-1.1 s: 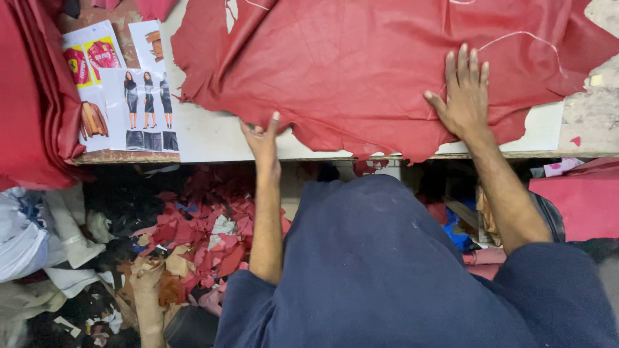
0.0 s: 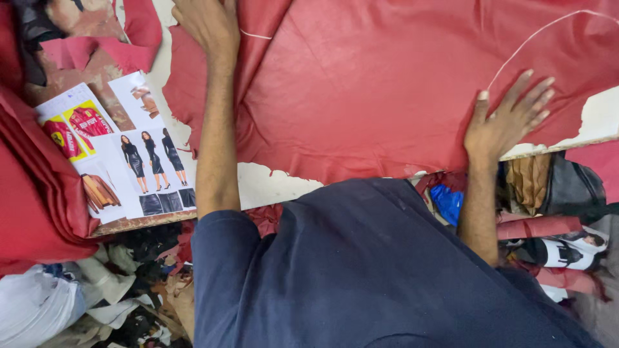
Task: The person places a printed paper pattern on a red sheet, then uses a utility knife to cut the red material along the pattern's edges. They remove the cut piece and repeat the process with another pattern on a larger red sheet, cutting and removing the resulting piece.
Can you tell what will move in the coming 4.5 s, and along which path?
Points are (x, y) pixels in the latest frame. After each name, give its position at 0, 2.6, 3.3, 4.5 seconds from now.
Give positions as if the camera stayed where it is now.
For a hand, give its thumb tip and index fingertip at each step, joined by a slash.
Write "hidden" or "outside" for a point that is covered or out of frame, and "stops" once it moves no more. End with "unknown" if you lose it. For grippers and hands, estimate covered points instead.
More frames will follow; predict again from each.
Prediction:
large red leather hide: (387, 63) (319, 49) (356, 63) (491, 34)
left hand: outside (179, 138)/(182, 150) (311, 89)/(296, 37) (480, 178)/(485, 156)

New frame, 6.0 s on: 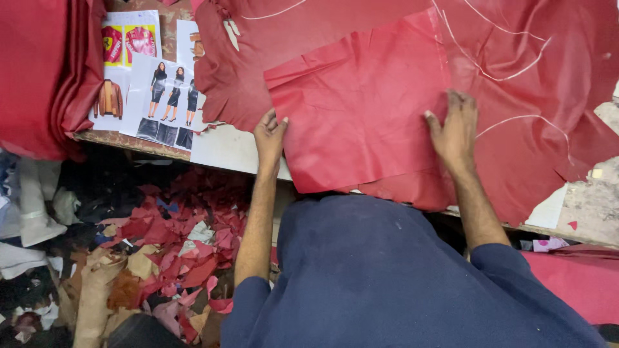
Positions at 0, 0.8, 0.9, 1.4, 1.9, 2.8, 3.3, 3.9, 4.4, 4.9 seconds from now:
pink-red rectangular pattern piece: (360, 106) (360, 86) (358, 89) (432, 69) (446, 32) (353, 68) stops
left hand: (287, 119)/(282, 105) (284, 83)/(257, 59) (286, 86)/(255, 60) (288, 67)/(269, 33) (269, 136)/(242, 92) (314, 119)/(294, 81) (298, 127)/(274, 92) (332, 87)/(307, 46) stops
right hand: (428, 113)/(444, 91) (437, 34)/(447, 30) (433, 48)/(446, 43) (498, 24)/(499, 4) (381, 35)/outside (362, 115)/(373, 79) (362, 114)/(373, 81) (334, 59)/(339, 20) (351, 31)/outside (353, 31)/outside

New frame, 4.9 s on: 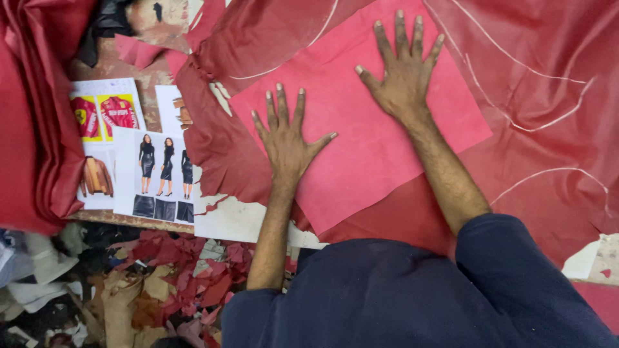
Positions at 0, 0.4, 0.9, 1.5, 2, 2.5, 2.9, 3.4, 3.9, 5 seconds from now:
left hand: (336, 136)/(300, 89) (330, 148)/(294, 97) (331, 146)/(295, 96) (319, 145)/(270, 102) (316, 145)/(270, 99) (312, 144)/(266, 99) unknown

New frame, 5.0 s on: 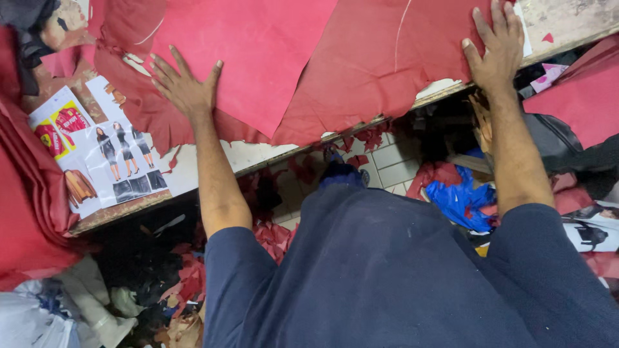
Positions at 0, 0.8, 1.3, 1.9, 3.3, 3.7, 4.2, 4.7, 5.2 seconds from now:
pink-red rectangular pattern piece: (247, 39) (247, 39) (247, 39) (252, 22) (248, 15) (248, 20) stops
left hand: (224, 60)/(167, 42) (223, 59)/(165, 41) (222, 59)/(165, 41) (227, 61)/(168, 42) (254, 33)/outside (256, 34)/(205, 0) (251, 35)/(201, 1) (240, 34)/outside (282, 63)/(271, 35)
right hand: (464, 42)/(476, 11) (462, 41)/(474, 9) (466, 42)/(476, 5) (293, 19)/outside (299, 22)/outside (300, 23)/outside (319, 68)/(319, 33) (360, 52)/(363, 13) outside

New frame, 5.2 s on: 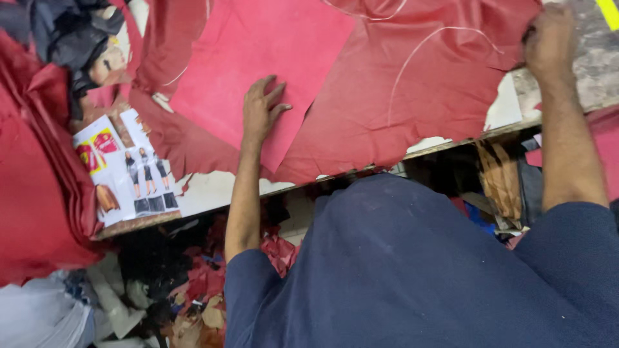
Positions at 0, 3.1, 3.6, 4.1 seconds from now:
slim light-blue utility knife: hidden (320, 142) (276, 217) (298, 224)
right hand: (537, 32)/(532, 29) (315, 145)/(326, 133) (272, 216)/(285, 205) (292, 223)/(308, 204)

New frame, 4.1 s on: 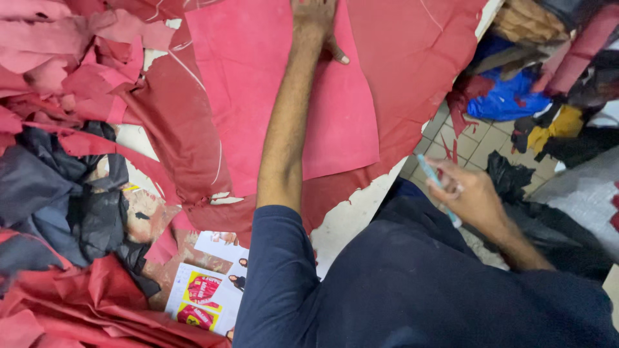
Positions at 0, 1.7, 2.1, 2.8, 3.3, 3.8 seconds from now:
slim light-blue utility knife: (435, 184) (218, 10) outside outside (254, 40) (220, 177)
right hand: (428, 188)/(424, 160) (221, 13)/(213, 12) outside outside (262, 33)/(255, 37) (226, 168)/(218, 175)

